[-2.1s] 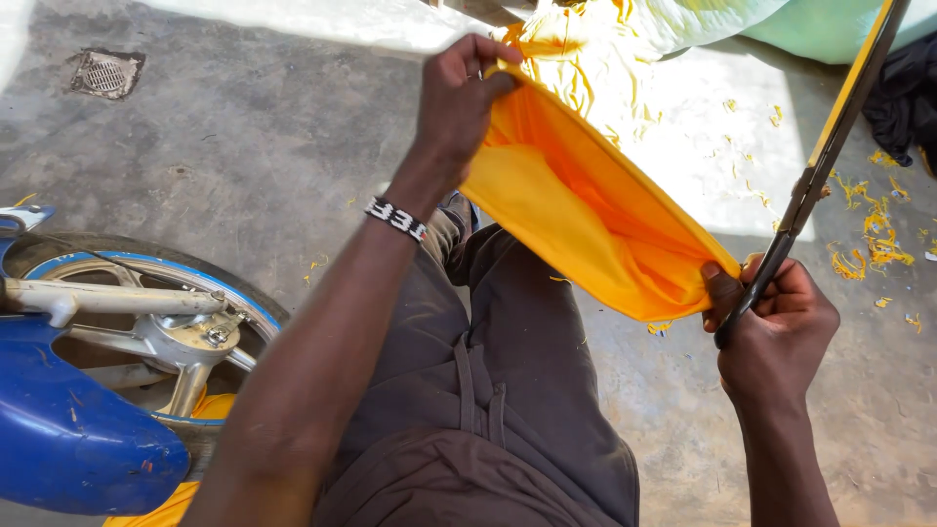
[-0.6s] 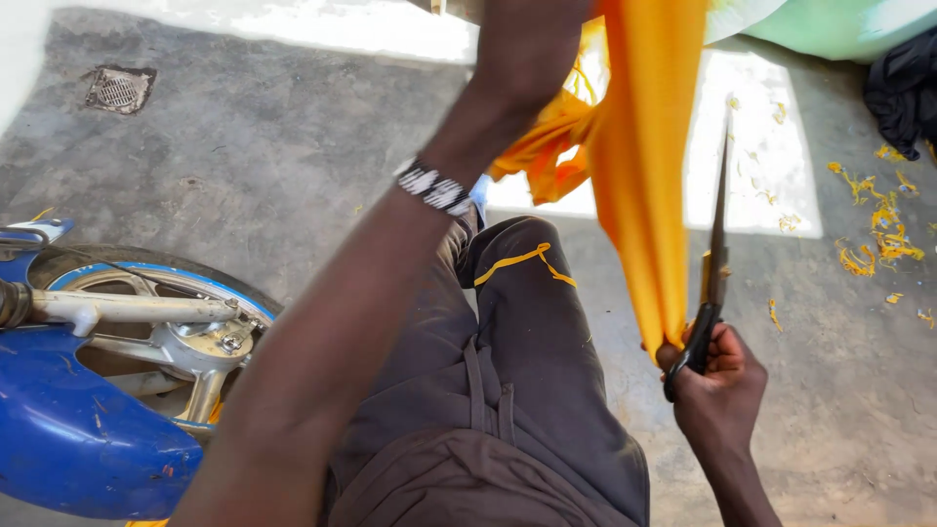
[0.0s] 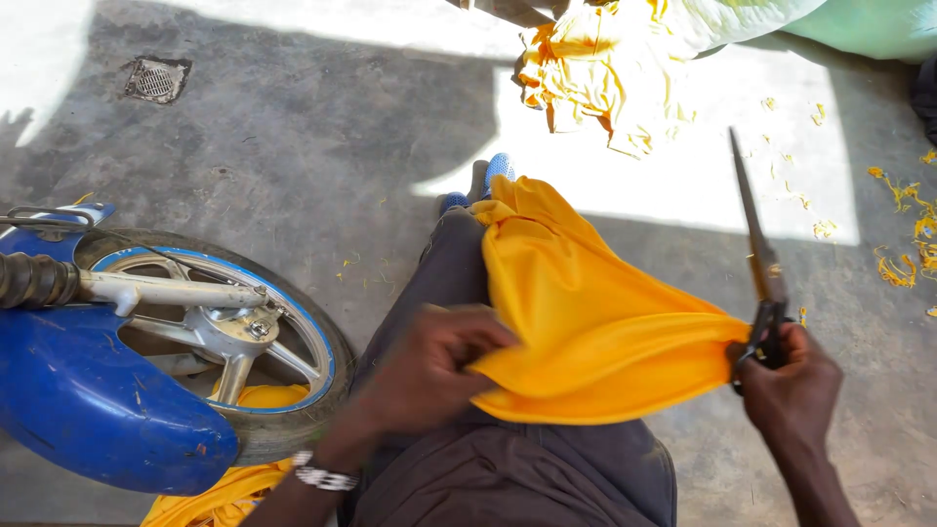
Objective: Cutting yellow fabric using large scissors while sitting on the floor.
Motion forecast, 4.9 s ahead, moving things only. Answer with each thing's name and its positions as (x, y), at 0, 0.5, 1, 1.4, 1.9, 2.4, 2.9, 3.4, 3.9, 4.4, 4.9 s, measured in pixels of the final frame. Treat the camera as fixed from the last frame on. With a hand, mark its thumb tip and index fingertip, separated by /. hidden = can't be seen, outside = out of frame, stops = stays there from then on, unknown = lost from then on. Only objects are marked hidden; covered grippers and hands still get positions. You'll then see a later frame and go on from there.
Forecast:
large black-handled scissors: (767, 278) (603, 240) (634, 232) (616, 231) (588, 237) (585, 288) (565, 287) (527, 225) (604, 202) (550, 263) (522, 266)
yellow fabric shirt: (578, 322) (574, 295) (579, 274) (539, 267) (531, 277) (546, 295) (546, 305) (531, 283) (556, 281) (536, 296) (526, 294)
left hand: (501, 380)/(519, 351) (573, 316)/(583, 320) (516, 200)/(521, 199) (456, 235)/(461, 233) (460, 273)/(469, 265) (444, 252)/(451, 257) (449, 263)/(459, 266) (359, 262)/(335, 229) (476, 243)/(474, 231) (429, 316)/(431, 253) (438, 304)/(413, 270)
right hand: (731, 353)/(748, 337) (581, 296)/(597, 280) (595, 287)/(626, 295) (585, 286)/(619, 294) (579, 295)/(608, 292) (610, 347)/(657, 339) (598, 339)/(634, 321) (554, 288)/(567, 268) (608, 274)/(622, 261) (560, 327)/(581, 316) (540, 321)/(560, 312)

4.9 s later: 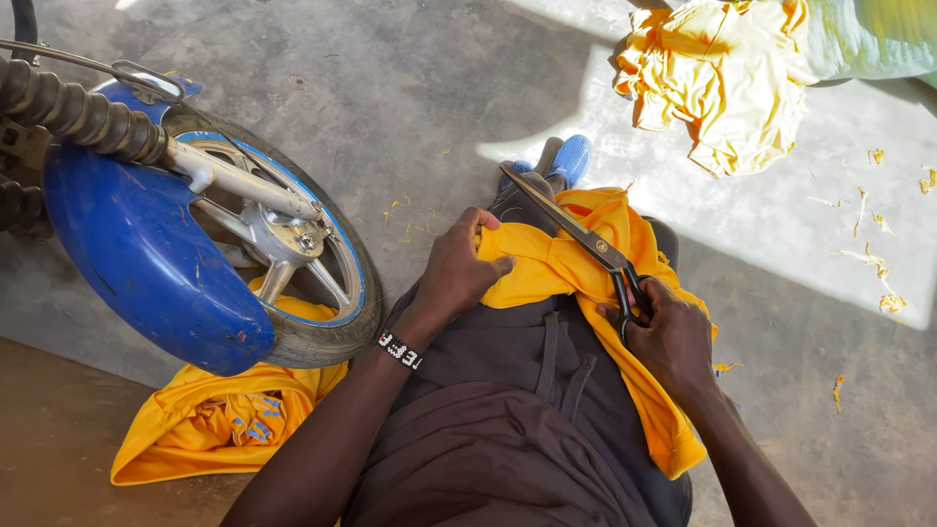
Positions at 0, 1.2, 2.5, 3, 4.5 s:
large black-handled scissors: (603, 249) (602, 253) (600, 251) (617, 261) (604, 281)
yellow fabric shirt: (593, 278) (595, 283) (592, 284) (598, 286) (603, 302)
left hand: (513, 262)/(495, 222) (494, 248)/(485, 242) (474, 226)/(480, 230) (494, 256)/(496, 235) (488, 269)/(500, 256)
right hand: (606, 308)/(629, 304) (607, 313)/(629, 305) (610, 311)/(628, 299) (642, 324)/(673, 309) (617, 345)/(670, 343)

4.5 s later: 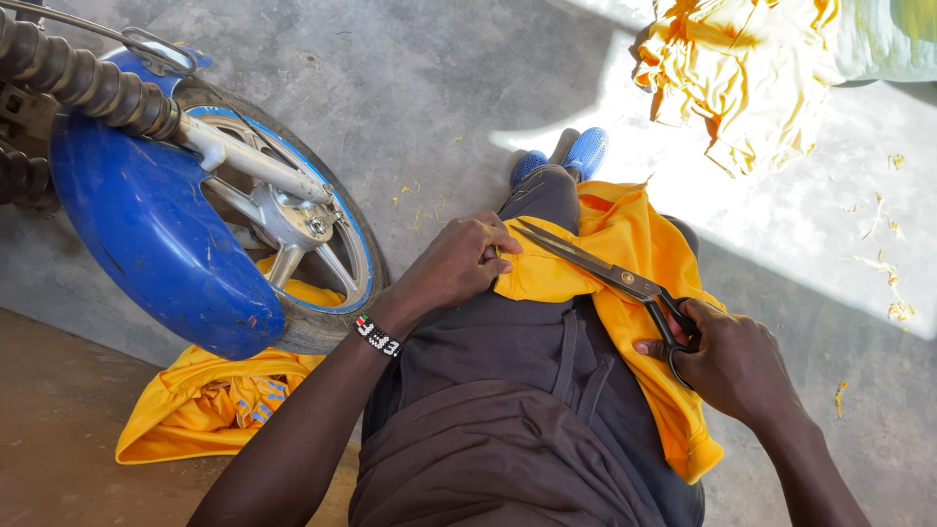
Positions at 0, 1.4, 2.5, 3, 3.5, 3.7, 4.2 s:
large black-handled scissors: (628, 280) (660, 291) (629, 271) (675, 286) (696, 284) stops
yellow fabric shirt: (622, 300) (630, 300) (632, 301) (647, 306) stops
left hand: (510, 263)/(522, 250) (507, 241)/(517, 252) (507, 246)/(510, 253) (491, 237)/(522, 228) (524, 226)/(524, 236) (536, 254)/(550, 235) (526, 232)/(530, 231)
right hand: (638, 346)/(693, 347) (683, 366)/(753, 352) (668, 343)/(738, 318) (708, 366)/(785, 346) (724, 361)/(786, 348) (724, 356)/(788, 343) (723, 358)/(777, 342)

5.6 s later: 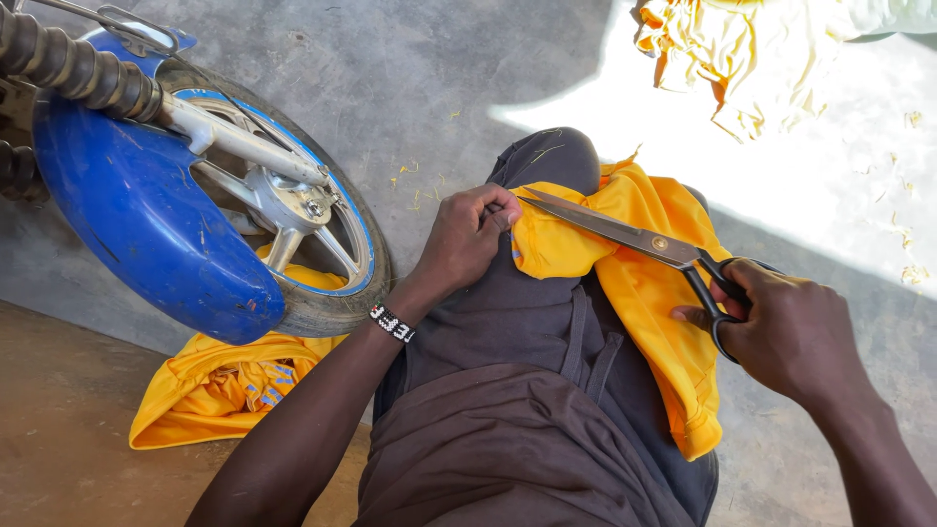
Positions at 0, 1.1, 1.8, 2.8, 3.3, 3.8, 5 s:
large black-handled scissors: (660, 244) (673, 244) (679, 258) (635, 258) (637, 271) (635, 273) (614, 275)
yellow fabric shirt: (641, 275) (648, 273) (647, 277) (648, 285) (645, 296) (645, 300) (643, 257)
left hand: (512, 210)/(516, 220) (506, 197)/(513, 200) (521, 206)/(524, 212) (504, 198)/(509, 204) (547, 240)/(545, 215) (520, 225)/(536, 230) (483, 195)/(490, 203)
right hand: (685, 313)/(740, 313) (687, 315)/(746, 319) (689, 334)/(756, 330) (649, 335)/(725, 321) (653, 350)/(726, 336) (647, 351)/(716, 334) (644, 338)/(695, 335)

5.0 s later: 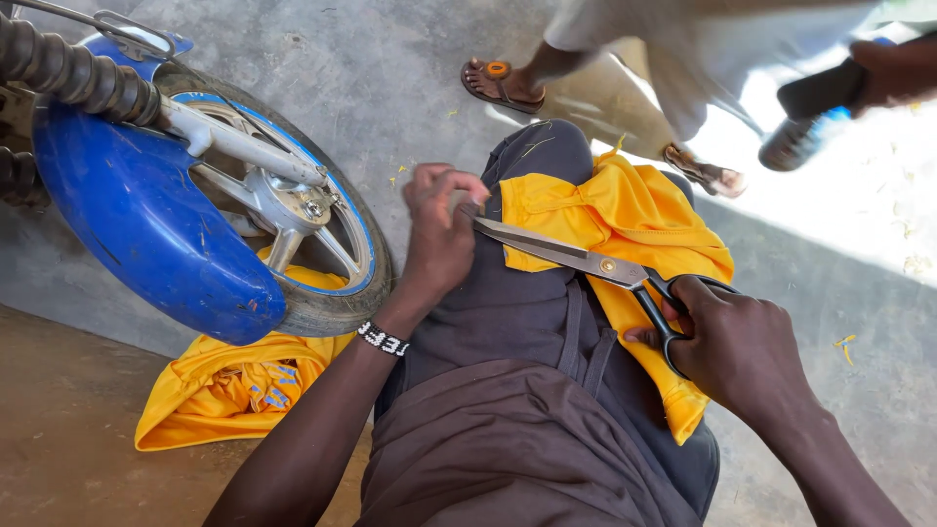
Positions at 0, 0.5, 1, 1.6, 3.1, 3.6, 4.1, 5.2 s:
large black-handled scissors: (609, 268) (625, 241) (588, 157) (660, 115) (611, 150) (606, 115) (621, 112) (605, 135)
yellow fabric shirt: (637, 249) (637, 272) (671, 245) (634, 263) (678, 263) (652, 295) (679, 259) (641, 285)
left hand: (477, 191)/(484, 198) (533, 254)/(514, 256) (564, 257)/(588, 231) (542, 202)/(560, 161) (482, 140)/(468, 162) (541, 216)/(553, 170) (529, 215)/(545, 182) (524, 184)/(533, 192)
right hand: (640, 330)/(691, 326) (617, 322)/(699, 322) (566, 246)/(592, 241) (627, 197)/(647, 199) (578, 213)/(597, 225) (556, 208)/(597, 198) (569, 205)/(600, 202) (585, 233)/(616, 219)

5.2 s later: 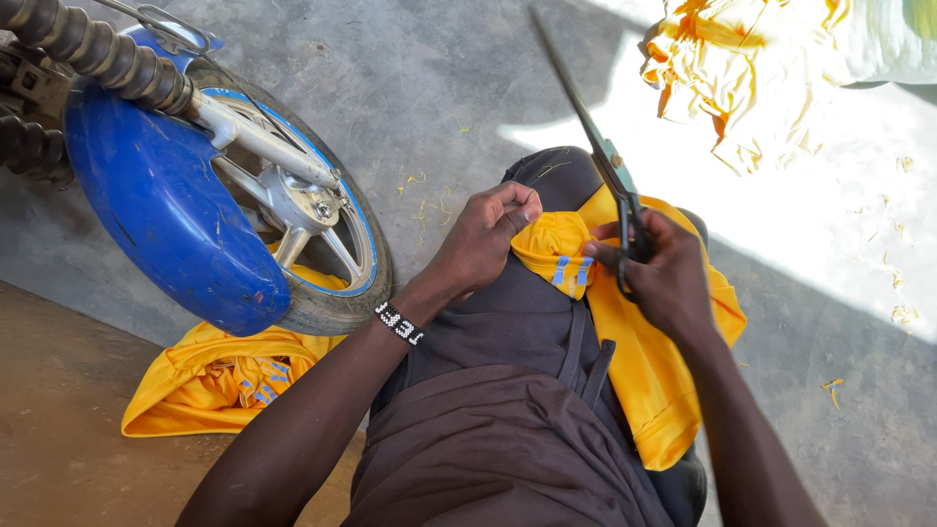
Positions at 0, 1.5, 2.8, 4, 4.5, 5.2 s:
large black-handled scissors: (612, 164) (595, 150) (713, 209) (638, 243) (643, 280) (633, 267)
yellow fabric shirt: (637, 307) (638, 314) (658, 240) (614, 264) (623, 254) (629, 241)
left hand: (532, 203)/(541, 212) (453, 164)/(454, 202) (713, 54)/(675, 79) (541, 203)/(498, 130) (553, 213)/(534, 142) (552, 209)/(528, 143)
right hand: (587, 255)/(617, 244) (571, 237)/(598, 229) (661, 258)/(677, 272) (625, 316)/(652, 314) (628, 356)/(691, 356) (621, 345)/(681, 346)

